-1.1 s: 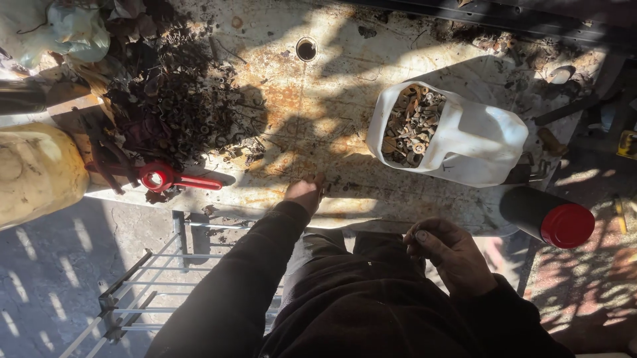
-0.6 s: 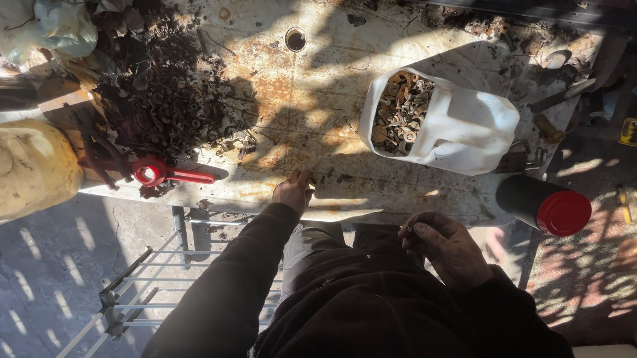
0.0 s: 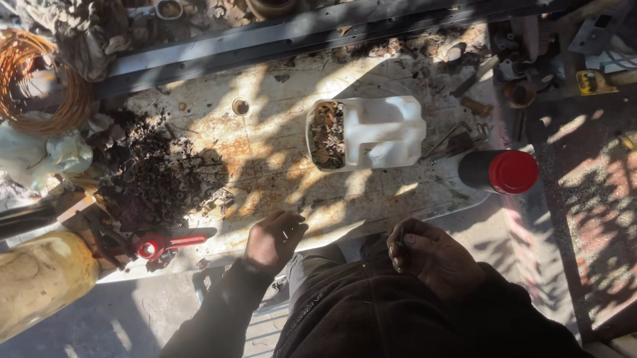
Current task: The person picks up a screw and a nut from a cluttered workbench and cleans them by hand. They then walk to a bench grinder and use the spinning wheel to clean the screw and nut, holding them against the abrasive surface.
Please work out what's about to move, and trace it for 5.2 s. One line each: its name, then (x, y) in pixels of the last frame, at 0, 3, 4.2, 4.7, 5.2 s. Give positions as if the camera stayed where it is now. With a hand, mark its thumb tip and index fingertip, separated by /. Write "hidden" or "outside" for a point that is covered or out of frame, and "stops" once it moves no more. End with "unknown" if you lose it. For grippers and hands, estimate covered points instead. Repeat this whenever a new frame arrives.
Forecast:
small metal screw: (401, 242) hidden hidden hidden outside
left hand: (307, 229)/(305, 226) outside outside outside outside
right hand: (407, 241)/(398, 238) outside outside outside outside

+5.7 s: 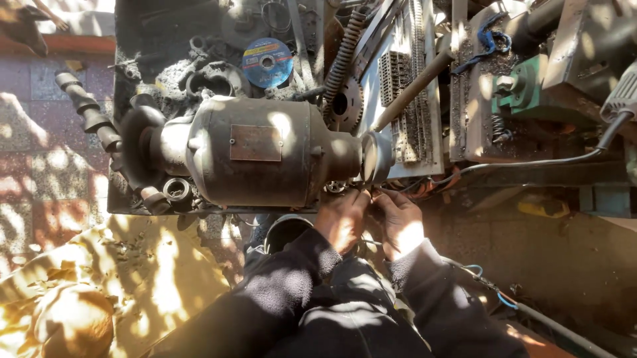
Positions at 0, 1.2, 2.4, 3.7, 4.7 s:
left hand: (367, 203)/(366, 201) (364, 206)/(365, 198) (364, 204)/(366, 195) (369, 199)/(371, 189) (368, 203)/(367, 197)

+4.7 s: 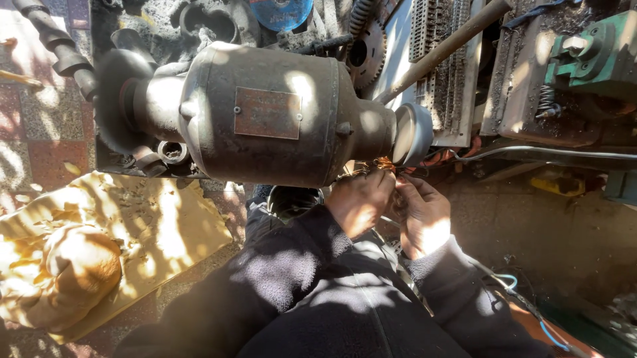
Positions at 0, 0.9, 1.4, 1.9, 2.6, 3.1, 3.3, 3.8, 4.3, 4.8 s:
left hand: (391, 187)/(391, 179) (389, 190)/(387, 178) (400, 204)/(385, 189) (391, 190)/(388, 188) (379, 213)/(378, 206) (388, 192)/(393, 185) (388, 189)/(392, 183) (394, 188)/(396, 179) (392, 192)/(389, 181) (397, 188)/(397, 179)
right hand: (401, 182)/(403, 181) (400, 182)/(400, 184) (400, 199)/(393, 181) (403, 180)/(404, 185) (392, 244)/(387, 219) (408, 181)/(407, 184) (407, 181)/(407, 183) (410, 178)/(409, 179) (407, 185)/(400, 187) (403, 185)/(403, 195)

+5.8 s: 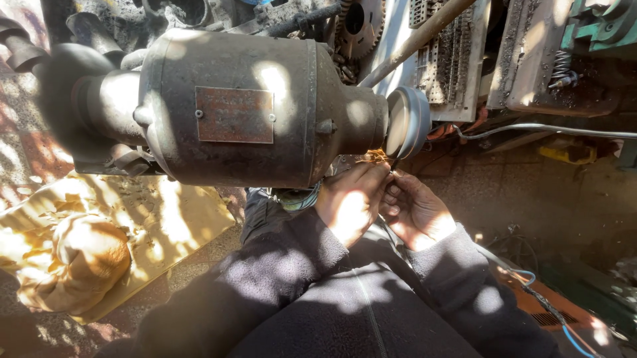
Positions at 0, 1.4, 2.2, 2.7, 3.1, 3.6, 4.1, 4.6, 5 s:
small metal screw: (393, 165) (398, 165) (394, 175) (400, 225) (401, 230) (394, 173) (399, 163) (398, 162) (401, 188)
left hand: (390, 174)/(390, 166) (394, 177)/(397, 175) (385, 183)/(386, 177) (393, 242)/(397, 225) (397, 244)/(401, 232) (392, 188)/(391, 177) (399, 180)/(395, 170) (397, 179)/(394, 174) (392, 205)/(393, 193)
right hand: (397, 174)/(397, 180) (403, 169)/(404, 175) (403, 179)/(398, 184) (405, 244)/(397, 225) (405, 243)/(396, 229) (398, 179)/(395, 184) (403, 167)/(402, 173) (405, 166)/(404, 173) (404, 196)/(401, 193)

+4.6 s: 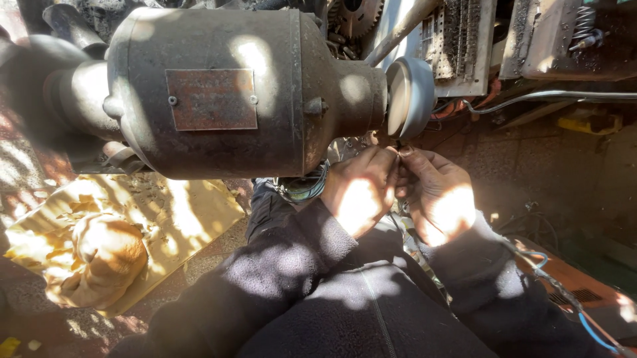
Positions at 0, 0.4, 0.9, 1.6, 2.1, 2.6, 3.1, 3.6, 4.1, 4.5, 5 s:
small metal screw: (399, 146) (403, 174) (418, 215) (401, 162) (402, 147) (397, 154) (405, 170) (400, 150) (397, 143) (396, 145) (393, 155)
left hand: (399, 164)/(395, 160) (392, 193)/(393, 181) (410, 240)/(420, 220) (403, 182)/(403, 168) (401, 162)/(401, 151) (400, 172)/(399, 160) (397, 192)/(404, 180) (395, 165)/(402, 154) (399, 163)/(407, 148) (391, 181)/(401, 153) (388, 179)/(396, 163)
right hand: (407, 150)/(407, 157) (407, 182)/(404, 179) (420, 229)/(411, 210) (409, 171)/(399, 177) (410, 152)/(404, 160) (403, 162)/(396, 164) (407, 181)/(415, 177) (410, 157)/(410, 149) (405, 160)/(404, 149) (395, 160)/(395, 154) (394, 173)/(392, 165)

